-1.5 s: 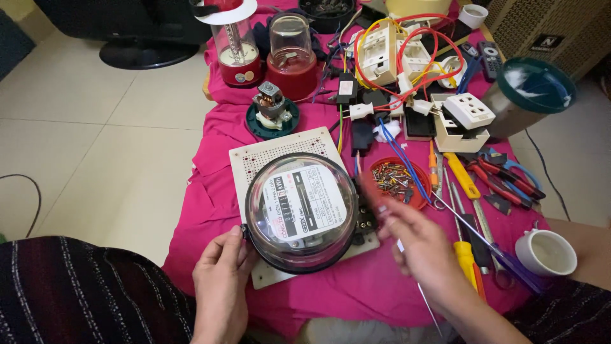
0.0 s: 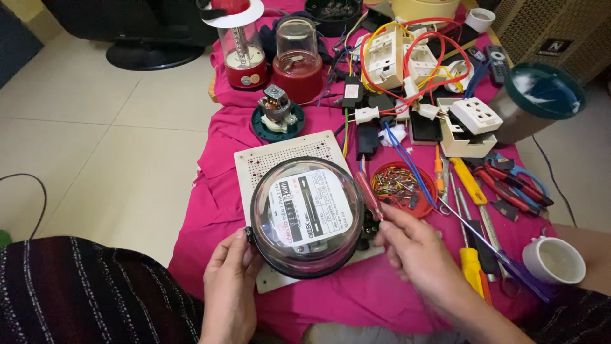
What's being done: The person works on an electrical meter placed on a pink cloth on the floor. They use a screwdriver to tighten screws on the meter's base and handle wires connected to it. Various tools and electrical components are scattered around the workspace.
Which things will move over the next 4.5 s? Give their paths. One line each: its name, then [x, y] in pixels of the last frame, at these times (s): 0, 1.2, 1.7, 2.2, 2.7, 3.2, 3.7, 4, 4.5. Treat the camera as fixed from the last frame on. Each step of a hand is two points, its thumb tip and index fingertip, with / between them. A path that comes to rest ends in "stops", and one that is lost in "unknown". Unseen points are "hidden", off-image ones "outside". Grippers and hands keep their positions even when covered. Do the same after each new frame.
red-handled screwdriver: [385, 224] [404, 216] [393, 222] [390, 217] [394, 216] [400, 216] [396, 226] [394, 227] [388, 226]
left hand: [238, 234]/[252, 234] [239, 241]/[250, 237] [248, 241]/[257, 239] [245, 235]/[253, 232] [245, 225]/[248, 222] [251, 239]/[250, 227] [263, 255]/[251, 225] [257, 252]/[249, 223] [248, 261]/[243, 225]
right hand: [388, 227]/[379, 207] [386, 197]/[381, 202] [377, 205]/[368, 211] [379, 211]/[365, 205] [381, 208]/[369, 194] [385, 203]/[384, 198] [384, 214]/[382, 205] [379, 220]/[380, 204] [376, 218]/[376, 202]

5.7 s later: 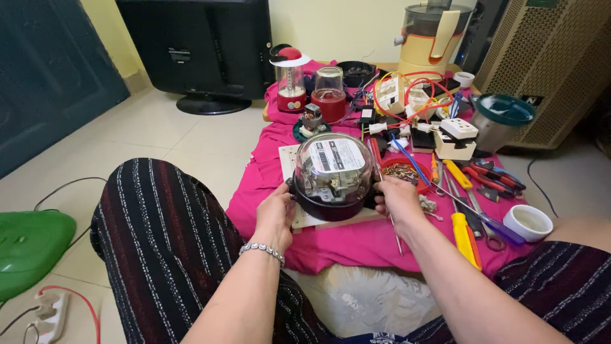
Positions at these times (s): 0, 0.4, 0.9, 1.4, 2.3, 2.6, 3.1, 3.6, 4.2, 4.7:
red-handled screwdriver: [385, 191] [384, 191] [383, 187] [391, 183] [402, 84] [399, 88] [384, 91] [378, 86] [373, 84] [377, 93]
left hand: [288, 197]/[287, 181] [285, 198]/[273, 190] [256, 184]/[265, 180] [272, 170]/[275, 173] [355, 132]/[360, 134] [360, 128]/[367, 133] [368, 129]/[369, 134] [372, 139]/[369, 145] [371, 137]/[365, 140] [372, 131]/[366, 133]
right hand: [376, 187]/[378, 179] [374, 187]/[377, 178] [373, 187]/[375, 179] [382, 165]/[381, 167] [390, 83]/[385, 89] [389, 88]/[386, 93] [374, 96]/[368, 99] [389, 32]/[380, 51] [382, 54]/[373, 49] [366, 96]/[373, 82]

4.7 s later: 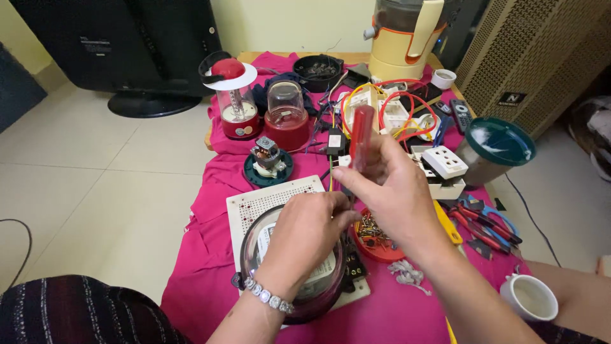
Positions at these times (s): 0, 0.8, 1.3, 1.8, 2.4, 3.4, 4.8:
red-handled screwdriver: [357, 169] [366, 179] [361, 178] [330, 140] [327, 141] [336, 143] [223, 199]
left hand: [353, 219]/[345, 217] [356, 226]/[345, 220] [355, 234]/[351, 222] [344, 196]/[343, 198] [338, 192]/[339, 192] [341, 195]/[341, 198] [230, 235]/[252, 230]
right hand: [341, 176]/[350, 150] [356, 196]/[350, 182] [364, 199]/[348, 183] [358, 249]/[351, 236] [346, 250]/[341, 243] [347, 252]/[343, 245] [350, 233]/[353, 237]

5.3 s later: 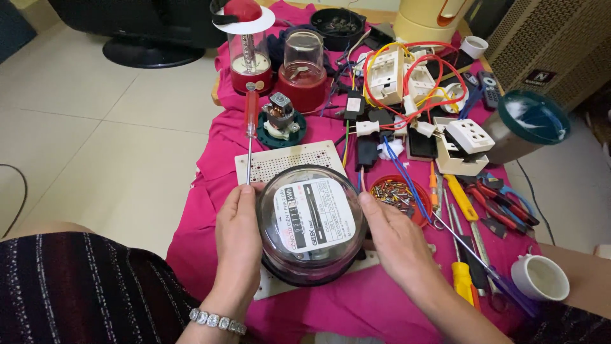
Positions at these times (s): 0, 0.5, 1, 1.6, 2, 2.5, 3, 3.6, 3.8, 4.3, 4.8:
red-handled screwdriver: [250, 145] [252, 142] [247, 151] [208, 153] [244, 169] [314, 157] stops
left hand: [245, 190]/[269, 191] [248, 188]/[270, 190] [245, 189]/[269, 187] [210, 181]/[231, 179] [233, 201]/[244, 200] [250, 212]/[255, 205] [244, 251]/[243, 238] [249, 242]/[242, 237] [248, 253]/[247, 232] [249, 251]/[244, 230] [243, 250]/[245, 232]
right hand: [369, 198]/[368, 202] [374, 196]/[363, 217] [376, 197]/[356, 193] [367, 218]/[366, 212] [366, 220]/[359, 215] [362, 220]/[363, 212] [368, 221]/[362, 207] [368, 217]/[363, 200] [372, 215]/[363, 205] [372, 217]/[362, 205] [365, 216]/[359, 204]

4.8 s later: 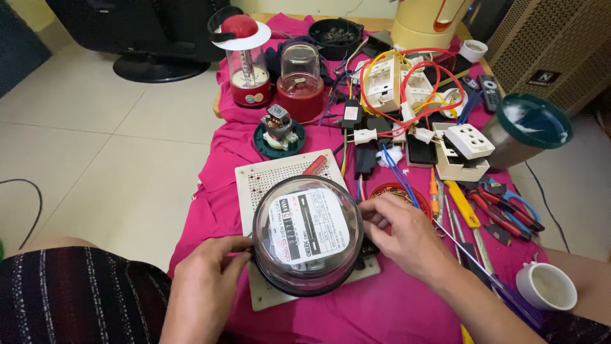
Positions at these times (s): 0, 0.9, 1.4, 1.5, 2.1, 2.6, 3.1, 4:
left hand: [244, 264]/[246, 245] [244, 260]/[244, 248] [247, 262]/[240, 256] [246, 265]/[242, 251] [245, 263]/[242, 250] [245, 264]/[246, 245] [246, 258]/[234, 260] [246, 256]/[240, 254]
right hand: [365, 227]/[359, 215] [367, 225]/[362, 218] [370, 226]/[360, 221] [367, 229]/[358, 218] [369, 226]/[361, 219] [370, 221]/[363, 216] [389, 195]/[378, 188] [388, 201]/[375, 206]

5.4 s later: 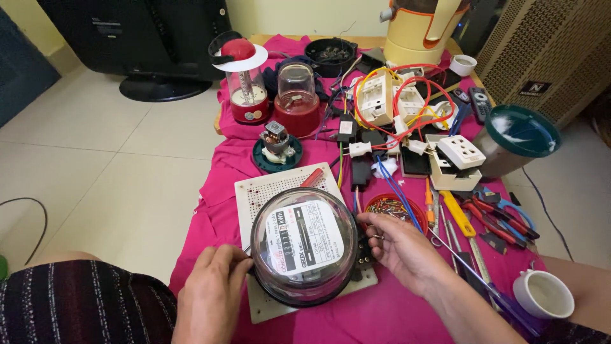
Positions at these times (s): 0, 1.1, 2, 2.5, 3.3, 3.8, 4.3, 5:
small metal screw: [246, 249] [246, 250] [247, 250] [246, 249] [374, 219] hidden hidden hidden
left hand: [245, 269]/[239, 264] [246, 268]/[238, 268] [240, 276]/[244, 261] [247, 259]/[233, 275] [363, 236]/[369, 225] [321, 217]/[314, 196] [237, 229]/[234, 218] [249, 224]/[267, 222]
right hand: [373, 216]/[358, 218] [373, 217]/[358, 218] [373, 218]/[359, 220] [372, 218]/[358, 220] [391, 200]/[365, 211] [410, 218]/[405, 212] [404, 235]/[387, 225] [374, 243]/[371, 227]

